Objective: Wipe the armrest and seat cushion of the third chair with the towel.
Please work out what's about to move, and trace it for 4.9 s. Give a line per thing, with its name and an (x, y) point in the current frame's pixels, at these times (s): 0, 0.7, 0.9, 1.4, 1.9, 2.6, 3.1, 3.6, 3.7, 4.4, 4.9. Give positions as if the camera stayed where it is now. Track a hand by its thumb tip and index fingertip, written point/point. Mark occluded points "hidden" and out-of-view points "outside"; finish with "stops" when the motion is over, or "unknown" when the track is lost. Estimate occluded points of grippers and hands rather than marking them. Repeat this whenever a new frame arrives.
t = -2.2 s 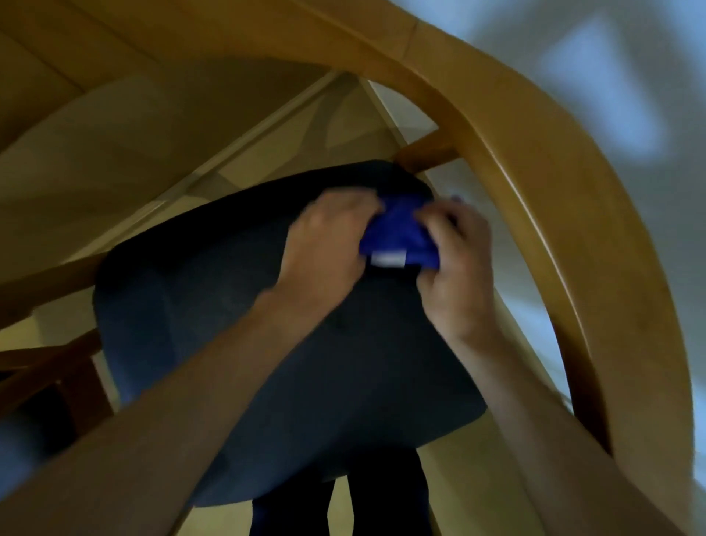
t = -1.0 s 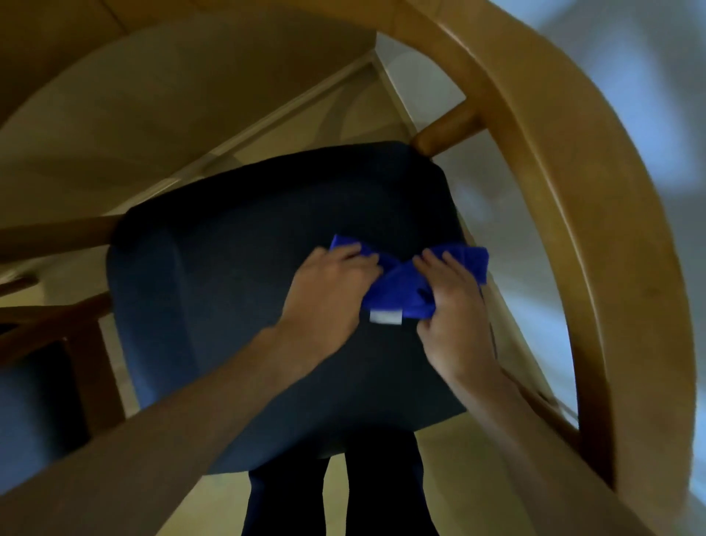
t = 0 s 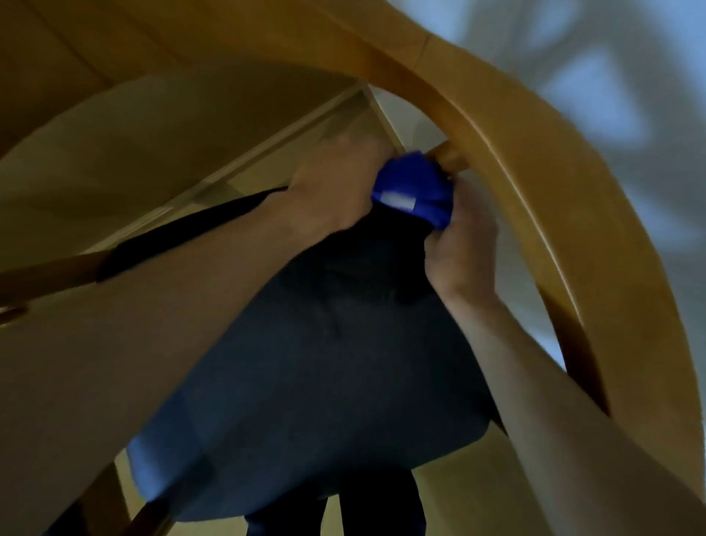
blue towel: (414, 188) (357, 183) (351, 226) (327, 158) (317, 280) (286, 323) (236, 241) (164, 204) (173, 226) (105, 272) (113, 343)
left hand: (364, 184)/(377, 167) (332, 172)/(345, 146) (305, 242)/(328, 201) (278, 184)/(288, 160) (271, 311)/(276, 291) (239, 353)/(255, 309) (196, 284)/(200, 228) (133, 258)/(133, 226) (137, 256)/(136, 220) (99, 336)/(63, 297) (94, 401)/(57, 361)
right hand: (435, 223)/(433, 190) (388, 223)/(383, 165) (380, 272)/(370, 216) (363, 178)/(344, 155) (363, 280)/(323, 249) (333, 331)/(286, 297) (289, 255)/(248, 222) (206, 199)/(160, 182) (211, 215)/(166, 197) (156, 242)/(89, 238) (172, 310)/(107, 301)

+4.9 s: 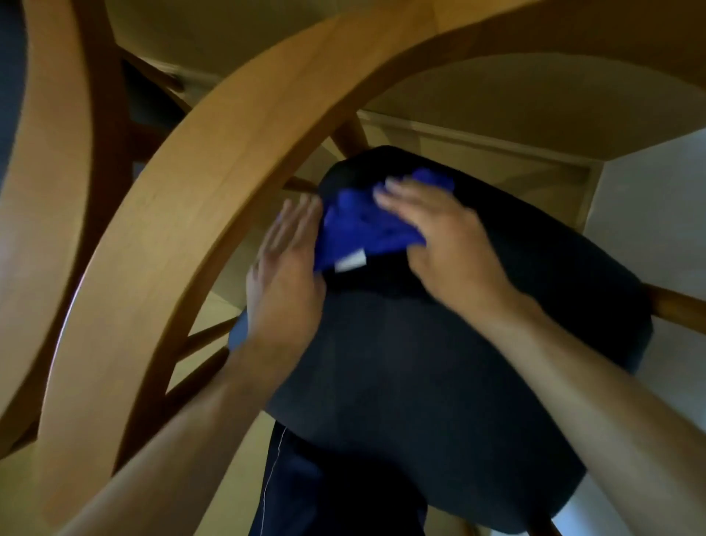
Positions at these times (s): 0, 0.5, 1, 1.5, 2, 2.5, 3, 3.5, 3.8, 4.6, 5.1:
blue towel: (364, 227) (364, 284) (365, 214) (375, 168) (368, 392) (489, 278) (404, 419) (480, 356) (427, 458) (508, 447) (484, 490)
left hand: (312, 257)/(318, 202) (322, 311)/(330, 265) (319, 240)/(329, 195) (321, 197)/(329, 156) (318, 449)/(340, 384) (417, 276)/(466, 244) (364, 417)/(399, 395) (433, 355)/(475, 332) (370, 466)/(405, 429) (449, 439)/(492, 408) (412, 496)/(470, 477)
right hand: (425, 243)/(388, 190) (416, 296)/(372, 254) (420, 234)/(385, 188) (410, 173)/(380, 145) (423, 411)/(377, 357) (519, 319)/(522, 262) (389, 453)/(419, 386) (488, 390)/(486, 338) (455, 485)/(443, 428) (552, 479)/(539, 424) (507, 516)/(509, 466)

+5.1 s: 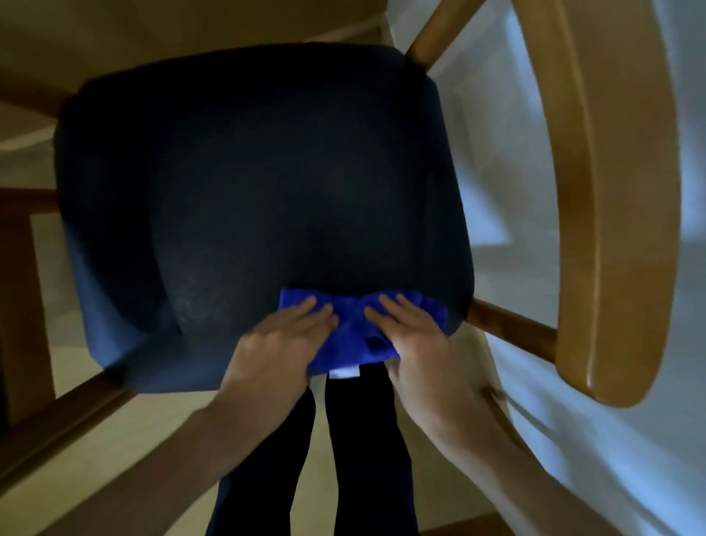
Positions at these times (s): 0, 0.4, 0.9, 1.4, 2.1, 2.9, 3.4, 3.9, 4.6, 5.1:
blue towel: (353, 329) (405, 173) (434, 172) (423, 265) (413, 296) (450, 205) (395, 317) (377, 345) (299, 363) (351, 342)
left hand: (289, 376)/(333, 327) (344, 186)/(381, 140) (375, 175)/(409, 141) (355, 275)/(403, 243) (347, 288)/(399, 263) (395, 189)/(436, 170) (330, 316)/(381, 297) (328, 339)/(376, 324) (247, 350)/(293, 339) (306, 317)/(356, 314)
right hand: (387, 338)/(364, 296) (438, 199)/(436, 155) (464, 174)/(465, 154) (450, 278)/(462, 247) (432, 345)/(449, 291) (465, 245)/(482, 202) (414, 360)/(422, 303) (382, 390)/(406, 345) (295, 417)/(323, 367) (340, 394)/(379, 349)

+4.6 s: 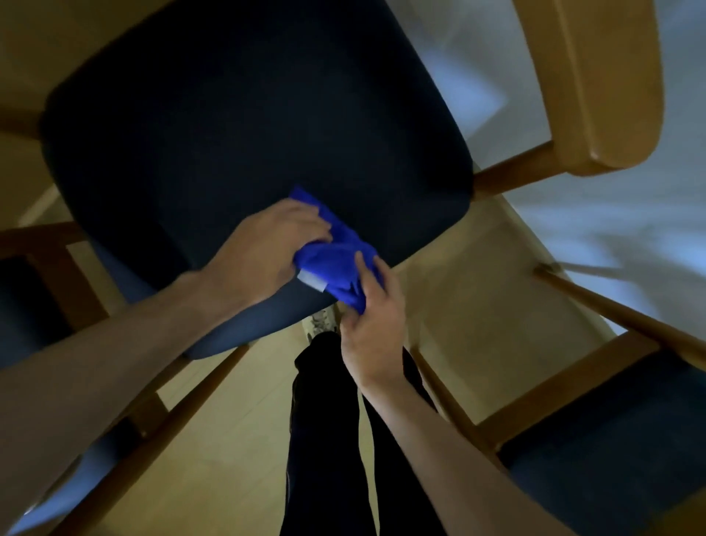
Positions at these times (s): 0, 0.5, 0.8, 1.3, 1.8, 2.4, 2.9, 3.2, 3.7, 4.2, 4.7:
blue towel: (336, 256) (376, 220) (285, 302) (349, 229) (210, 260) (285, 329) (183, 273) (195, 294) (263, 299) (168, 336) (171, 353)
left hand: (285, 257)/(322, 236) (324, 210)/(370, 191) (238, 295)/(278, 280) (314, 222)/(333, 213) (165, 309)/(169, 255) (264, 385)/(261, 346) (178, 326)/(161, 291) (193, 353)/(170, 315) (271, 359)/(249, 322) (229, 381)/(187, 372) (220, 411)/(182, 390)
right hand: (353, 307)/(359, 254) (386, 276)/(405, 217) (313, 338)/(308, 283) (379, 281)/(376, 222) (271, 256)/(219, 220) (323, 317)/(283, 314) (242, 244)/(191, 249) (229, 244)/(185, 269) (306, 264)/(259, 284) (164, 303)/(160, 330) (169, 318)/(160, 346)

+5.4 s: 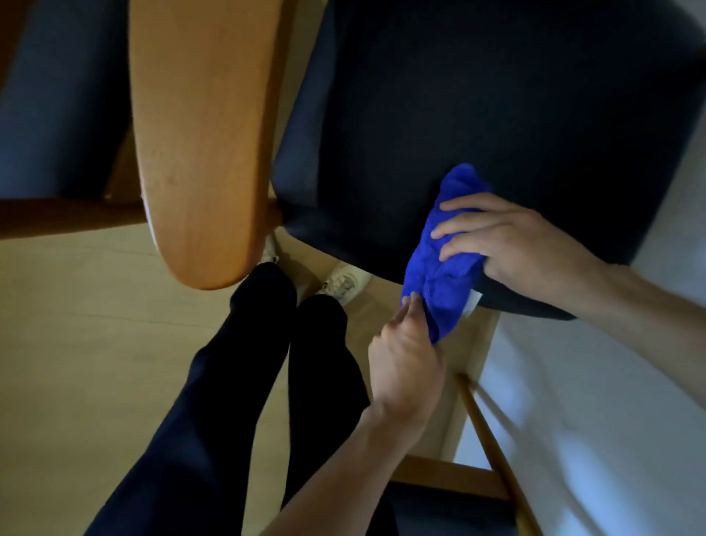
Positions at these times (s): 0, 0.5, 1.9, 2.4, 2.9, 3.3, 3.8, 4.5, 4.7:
blue towel: (443, 256) (421, 258) (353, 173) (372, 98) (373, 11) (325, 186) (324, 199) (351, 176) outside
left hand: (423, 330)/(419, 293) (395, 330)/(389, 283) (308, 268)/(310, 220) unknown
right hand: (489, 259)/(449, 258) (474, 253)/(427, 249) (307, 187)/(265, 167) (318, 103)/(280, 71) (381, 41)/outside (341, 195)/(290, 165) (334, 221)/(295, 184) (388, 182)/(346, 138) outside

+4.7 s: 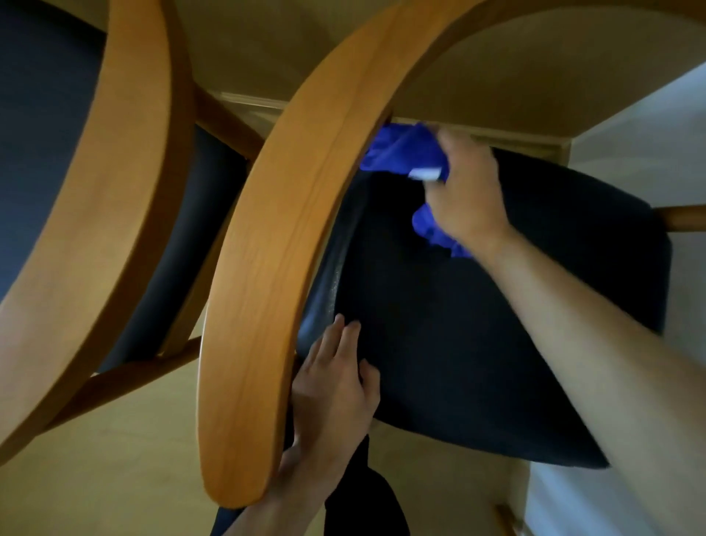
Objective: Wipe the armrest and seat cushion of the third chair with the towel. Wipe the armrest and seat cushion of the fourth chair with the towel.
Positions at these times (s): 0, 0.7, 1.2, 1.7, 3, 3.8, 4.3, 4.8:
blue towel: (414, 166) (384, 200) (415, 284) (455, 345) outside outside outside outside
left hand: (367, 358)/(356, 323) (359, 346)/(346, 311) (378, 353)/(367, 304) (423, 369)/(439, 317) outside outside outside/(1, 289) outside
right hand: (433, 173)/(420, 142) (398, 205)/(361, 184) (442, 283)/(403, 272) (484, 373)/(479, 324) outside outside outside outside

